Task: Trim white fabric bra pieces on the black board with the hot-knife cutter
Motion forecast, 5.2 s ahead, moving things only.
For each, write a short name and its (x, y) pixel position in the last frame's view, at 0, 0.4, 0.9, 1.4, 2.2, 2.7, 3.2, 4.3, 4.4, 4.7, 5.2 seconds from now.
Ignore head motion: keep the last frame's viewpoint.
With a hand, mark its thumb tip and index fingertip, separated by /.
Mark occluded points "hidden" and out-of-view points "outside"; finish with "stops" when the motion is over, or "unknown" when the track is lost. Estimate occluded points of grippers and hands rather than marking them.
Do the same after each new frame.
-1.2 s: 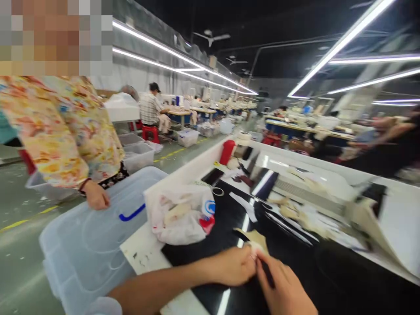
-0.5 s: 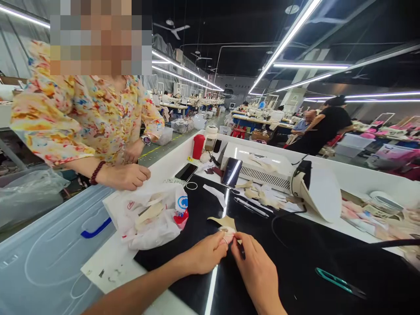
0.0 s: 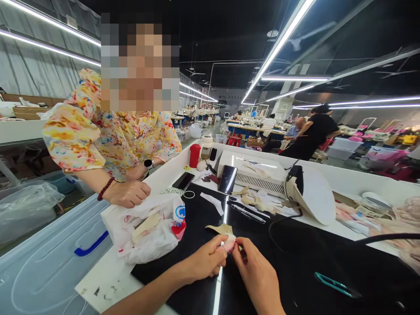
stack of white fabric pieces: (229, 242) (229, 247) (227, 237) (223, 230) (232, 248) (235, 245) (223, 230) (231, 240) (232, 242) stops
left hand: (232, 249)/(234, 245) (228, 256)/(228, 255) (220, 241)/(216, 244) (214, 232)/(204, 240) (232, 254)/(234, 251) (226, 249)/(235, 245) (213, 227)/(204, 238) (220, 254)/(231, 237) (217, 255)/(232, 240) (213, 255)/(232, 243) (210, 248)/(230, 234)
right hand: (234, 245)/(234, 246) (236, 245)/(234, 247) (234, 241)/(232, 248) (225, 245)/(225, 248) (237, 238)/(233, 242) (249, 235)/(246, 239) (247, 234)/(246, 235) (225, 245)/(225, 255) (223, 245)/(223, 251) (220, 239)/(224, 248) (231, 238)/(231, 247)

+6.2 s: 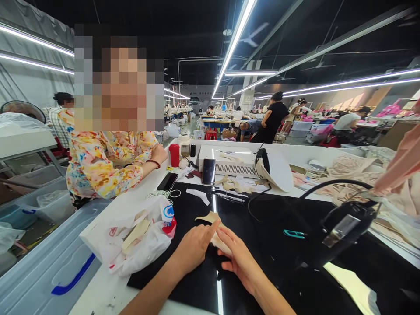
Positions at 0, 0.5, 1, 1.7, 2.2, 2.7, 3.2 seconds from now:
stack of white fabric pieces: (219, 242) (219, 239) (220, 239) (221, 246) (221, 245) (221, 248) (218, 257)
left hand: (201, 241)/(220, 222) (200, 238)/(214, 215) (202, 238)/(212, 212) (204, 242)/(218, 218) (218, 247)/(220, 229) (221, 238)/(217, 243) (214, 242)/(212, 248)
right hand: (217, 228)/(214, 228) (224, 233)/(222, 234) (237, 235)/(233, 235) (220, 238)/(216, 239) (223, 240)/(220, 243) (238, 241)/(226, 241) (235, 254)/(231, 264)

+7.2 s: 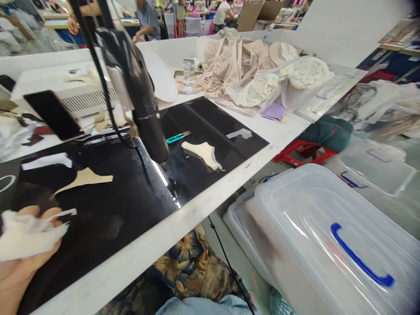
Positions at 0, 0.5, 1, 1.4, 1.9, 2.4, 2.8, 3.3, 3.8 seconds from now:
stack of white fabric pieces: hidden (75, 232) (75, 236) (83, 231) (93, 225) (52, 273) (55, 282) (63, 250) (70, 246)

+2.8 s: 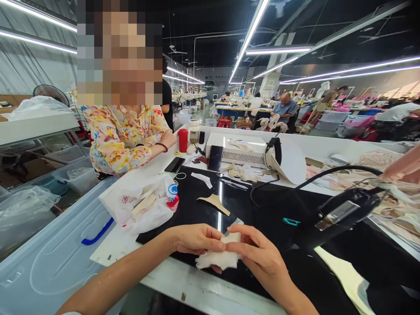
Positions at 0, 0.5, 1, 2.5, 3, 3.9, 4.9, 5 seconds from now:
stack of white fabric pieces: (220, 255) (217, 236) (220, 237) (203, 239) (215, 245) (401, 272) (384, 251) (368, 252)
left hand: (226, 248)/(228, 256) (220, 232)/(224, 229) (223, 234)/(221, 234) (208, 225)/(204, 225) (205, 232)/(200, 228) (201, 239)/(200, 233) (200, 242)/(202, 237) (200, 242)/(201, 236)
right hand: (239, 244)/(223, 248) (243, 230)/(235, 224) (221, 233)/(215, 227) (205, 237)/(200, 241) (212, 242)/(209, 236) (410, 270)/(398, 266) (389, 251)/(377, 247) (378, 253)/(368, 251)

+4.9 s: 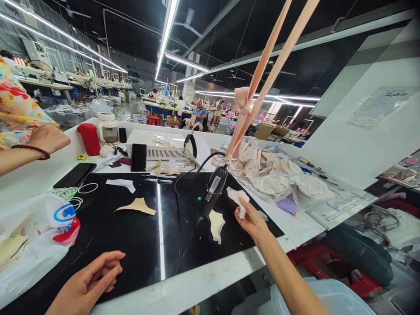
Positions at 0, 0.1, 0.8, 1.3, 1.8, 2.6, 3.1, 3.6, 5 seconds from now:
stack of white fabric pieces: (239, 200) (234, 204) (229, 212) (230, 218) stops
single sheer white fabric piece: hidden hidden hidden hidden (227, 212) hidden hidden (141, 303) (133, 269)
left hand: (117, 269)/(123, 258) (116, 269)/(122, 258) (120, 270)/(124, 261) (121, 275)/(123, 265) (118, 275)/(122, 266) (118, 280)/(124, 267) (125, 276)/(130, 265) (130, 294)/(143, 271) (130, 253)/(126, 257)
right hand: (242, 199)/(239, 199) (239, 202)/(236, 202) (231, 229)/(234, 223) (221, 240)/(221, 238) (234, 212)/(231, 212) unknown

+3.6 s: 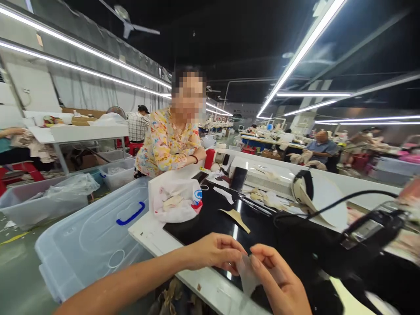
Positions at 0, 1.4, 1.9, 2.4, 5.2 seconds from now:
single sheer white fabric piece: (248, 276) (235, 253) (235, 254) (237, 255) hidden
left hand: (244, 259)/(246, 259) (236, 239)/(230, 241) (235, 240)/(231, 241) (238, 239)/(232, 240) (241, 265)/(245, 261)
right hand: (255, 255)/(252, 255) (254, 258)/(252, 265) unknown

